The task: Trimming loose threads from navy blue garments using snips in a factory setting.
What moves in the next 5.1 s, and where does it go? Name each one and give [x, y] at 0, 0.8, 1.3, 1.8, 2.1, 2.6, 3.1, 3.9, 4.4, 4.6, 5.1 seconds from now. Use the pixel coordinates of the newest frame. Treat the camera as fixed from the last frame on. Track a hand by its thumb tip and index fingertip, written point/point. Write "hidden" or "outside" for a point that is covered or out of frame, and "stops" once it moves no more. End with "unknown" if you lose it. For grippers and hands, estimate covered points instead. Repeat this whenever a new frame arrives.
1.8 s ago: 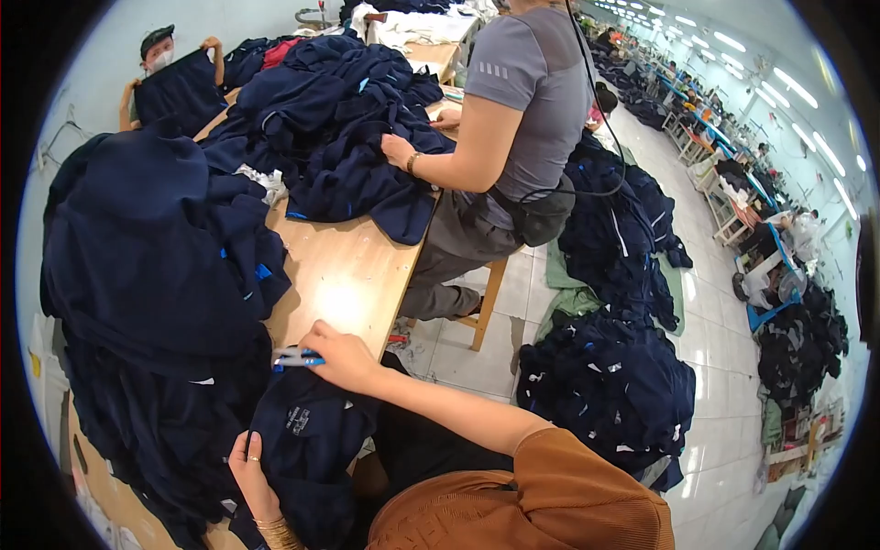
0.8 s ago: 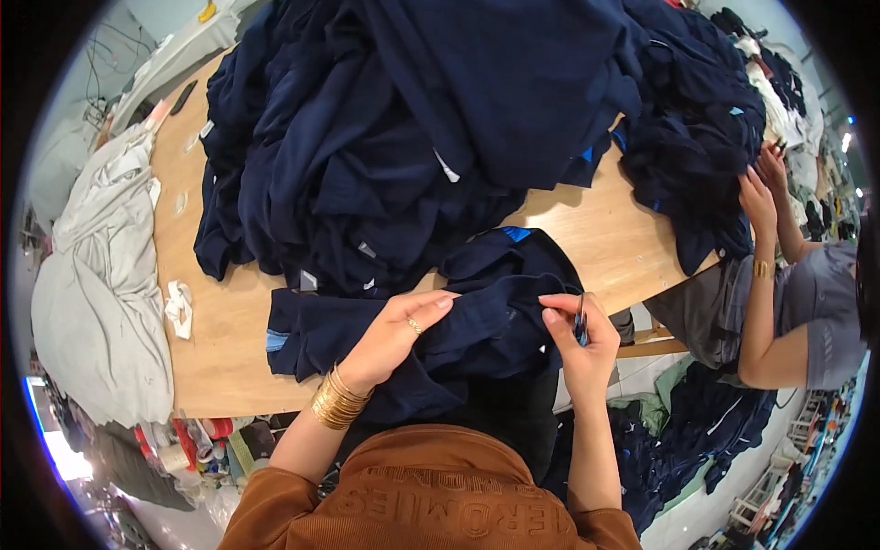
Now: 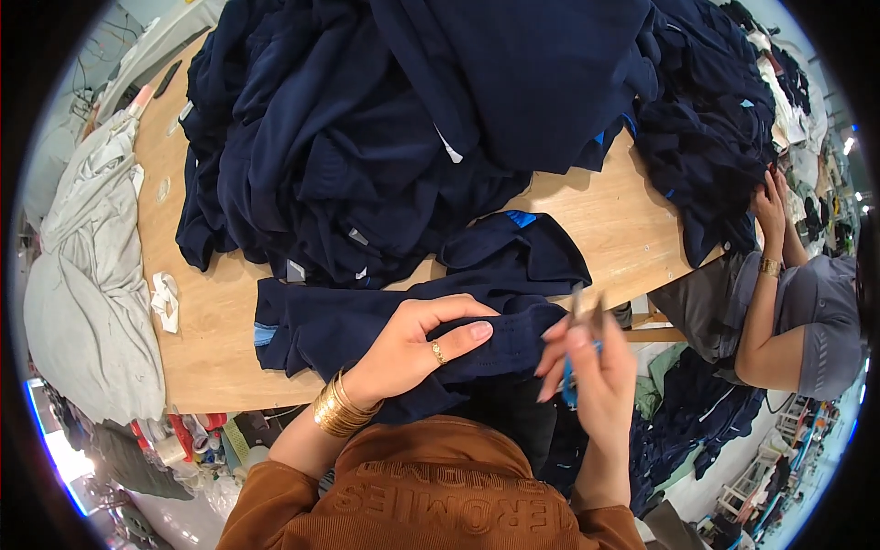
blue-handled thread snips: [580, 344] [559, 356] [545, 364] [500, 320] [497, 333] [496, 349] [481, 349] [465, 353] stops
navy garment with blue trim: [447, 323] [462, 321] [457, 322] [483, 294] [475, 278] [479, 275] [475, 277] [465, 281] [469, 283] stops
left hand: [488, 331]/[496, 321] [496, 336]/[507, 324] [493, 338]/[502, 326] [428, 258]/[436, 255] [405, 241]/[410, 235] [404, 239]/[410, 229] [404, 238]/[408, 229] [404, 238]/[407, 227] [411, 242]/[412, 233] stops

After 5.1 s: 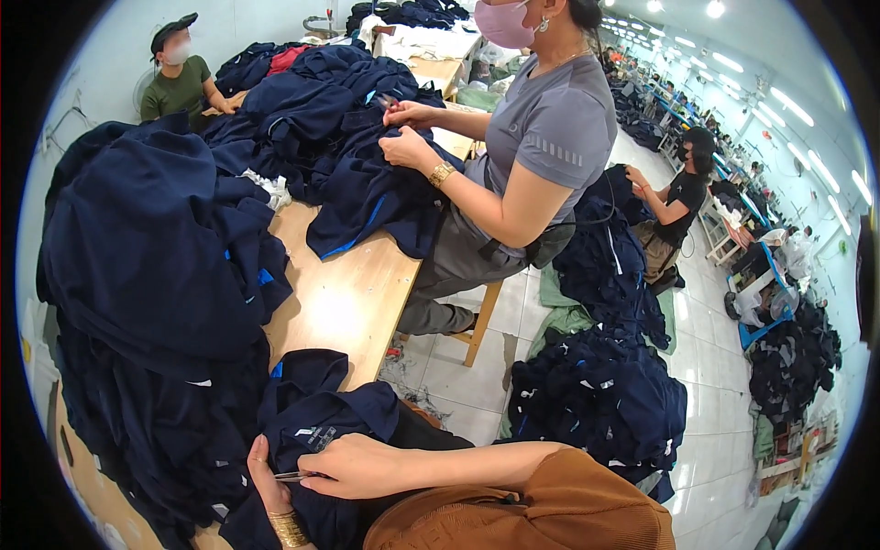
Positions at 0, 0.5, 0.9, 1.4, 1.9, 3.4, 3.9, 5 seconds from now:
blue-handled thread snips: [296, 476] [297, 477] [301, 478] [299, 452] [331, 400] [280, 444] [331, 397] [325, 445]
navy garment with blue trim: [319, 429] [319, 430] [319, 429] [309, 471] [293, 457] [329, 469] [306, 458] [267, 466]
left hand: [259, 441]/[260, 434] [259, 440]/[261, 434] [257, 446]/[259, 438] [291, 469]/[289, 468] [286, 452]/[290, 453] [278, 457]/[279, 448] [292, 454]/[297, 447] [282, 460]/[296, 452]
right hand: [310, 483]/[317, 476] [310, 483]/[319, 477] [312, 483]/[317, 476] [310, 471]/[312, 445] [308, 426]/[318, 417] [290, 441]/[286, 432] [310, 400]/[307, 394] [322, 459]/[339, 466]

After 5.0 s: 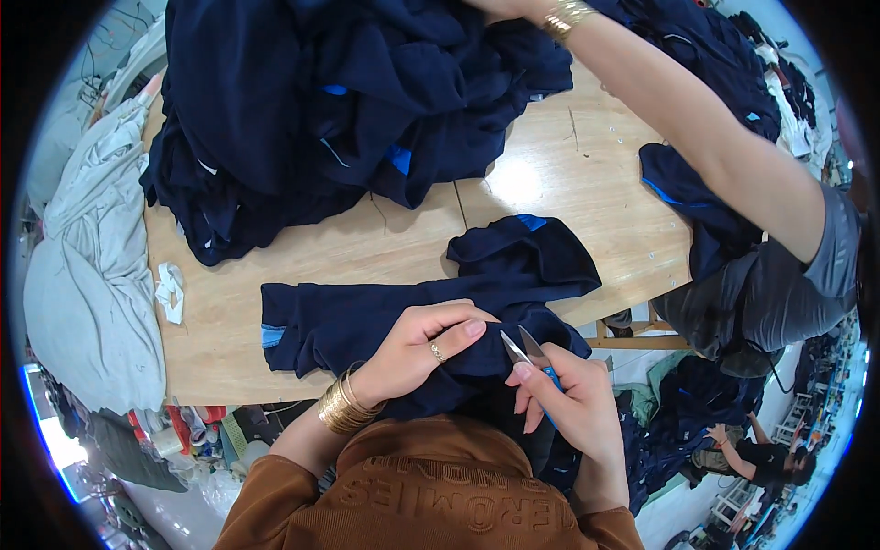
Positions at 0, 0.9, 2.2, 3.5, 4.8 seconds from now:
blue-handled thread snips: [535, 360] [521, 357] [516, 349] [561, 369] [540, 385]
left hand: [481, 330]/[494, 331] [481, 333]/[488, 328] [474, 335]/[477, 337] [490, 345]/[498, 343] [496, 353]/[505, 344]
right hand: [520, 372]/[517, 385] [513, 363]/[504, 378] [496, 343]/[504, 339] [545, 369]/[539, 378] [529, 383]/[521, 404]

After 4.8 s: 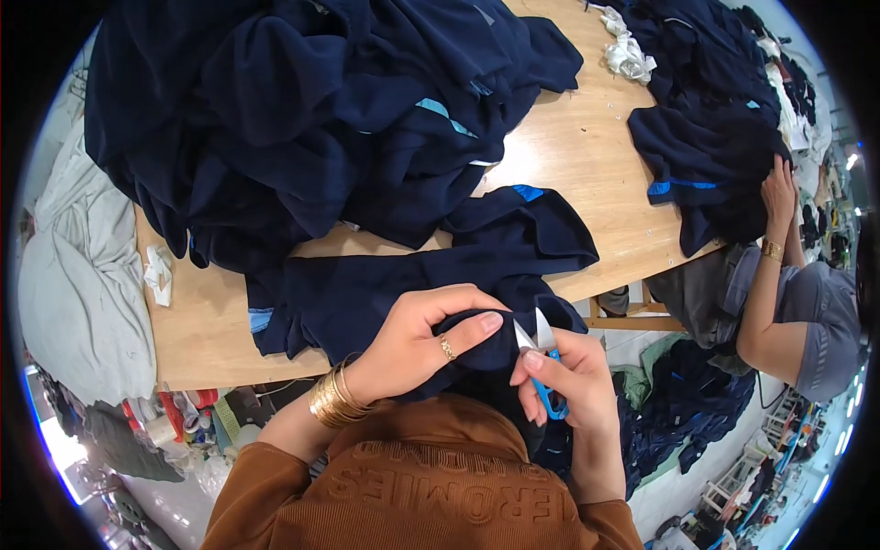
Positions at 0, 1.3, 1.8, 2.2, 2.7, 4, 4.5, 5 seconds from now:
blue-handled thread snips: [539, 356] hidden [562, 325] [581, 333] [579, 325] [618, 362] [566, 353] [576, 344]
left hand: [493, 323]/[502, 313] [496, 322]/[502, 323] [491, 318]/[497, 321] [499, 331]/[501, 329] [509, 333]/[521, 334] [520, 327]/[521, 330] stops

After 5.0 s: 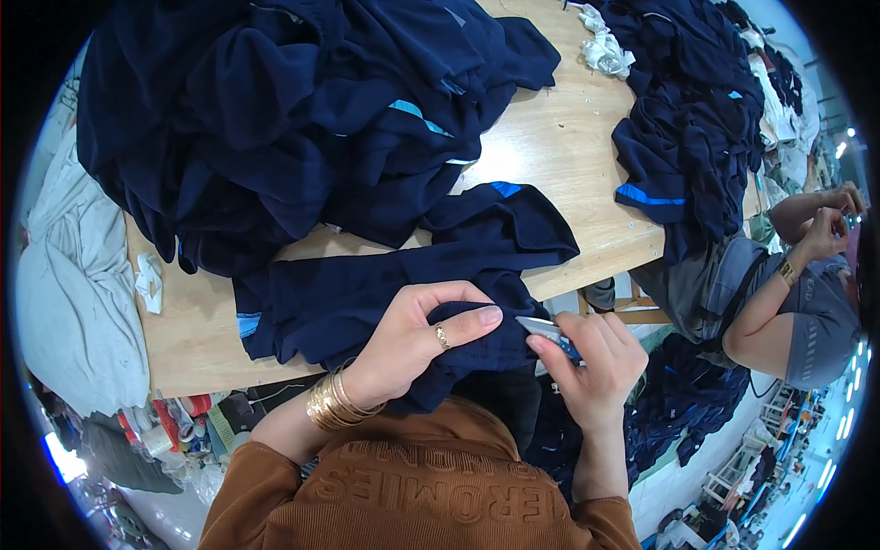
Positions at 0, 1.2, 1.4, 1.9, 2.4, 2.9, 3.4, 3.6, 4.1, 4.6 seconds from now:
blue-handled thread snips: [555, 337] [555, 341] [568, 336] [517, 358] [497, 326] [565, 339] [589, 330] [584, 320] [609, 314] [588, 326]
navy garment with blue trim: [424, 286] [428, 288] [426, 285] [448, 281] [447, 278] [413, 283] [411, 286] [416, 289] [416, 287] [423, 294]
left hand: [495, 317]/[500, 321] [502, 331]/[502, 324] [498, 325]/[502, 319] [479, 322]/[483, 320] [472, 309]/[476, 314] [487, 307]/[491, 310] [492, 311]/[496, 318] [497, 316]/[502, 321] [488, 310]/[499, 321] [483, 320]/[494, 319]
right hand: [527, 343]/[558, 329] [532, 344]/[559, 328] [536, 338]/[562, 325] [486, 344]/[498, 308] [493, 319]/[504, 306] [532, 318]/[533, 302] [537, 317]/[548, 308] [547, 297]/[561, 293] [549, 305]/[567, 292] [549, 329]/[553, 322]

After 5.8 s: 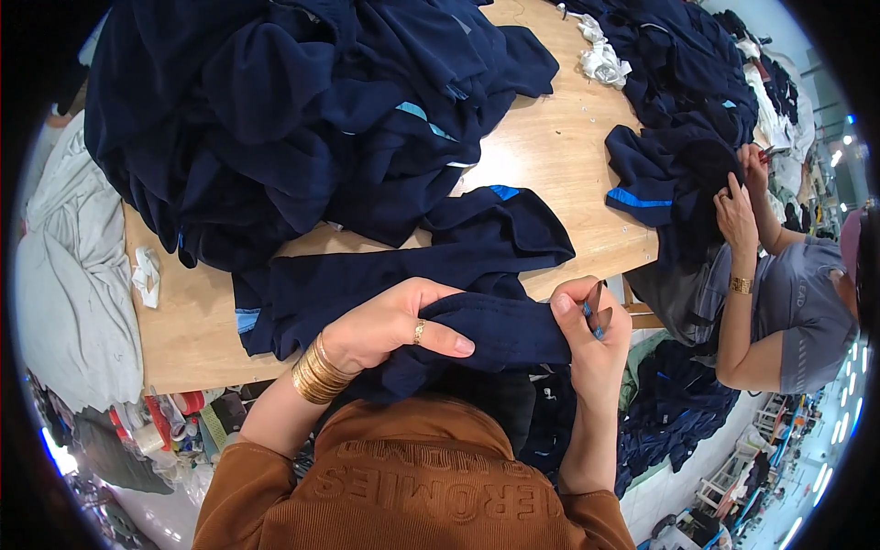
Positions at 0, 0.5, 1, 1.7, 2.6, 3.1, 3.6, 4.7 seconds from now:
blue-handled thread snips: [595, 313] [552, 319] [538, 311] [563, 346] [548, 354] stops
navy garment with blue trim: [433, 296] [415, 290] stops
left hand: [470, 353]/[491, 328] [485, 352]/[507, 318] [507, 349]/[522, 301] [490, 335]/[503, 319] [492, 344]/[506, 318] [492, 348]/[500, 321] [493, 353]/[487, 331] [498, 348]/[476, 338]
right hand: [555, 297]/[555, 304] [518, 297]/[519, 300] [505, 307]/[508, 292] [537, 355]/[556, 334] [530, 359]/[550, 346] [530, 360]/[554, 348] [533, 362]/[559, 348] [540, 362]/[567, 348]

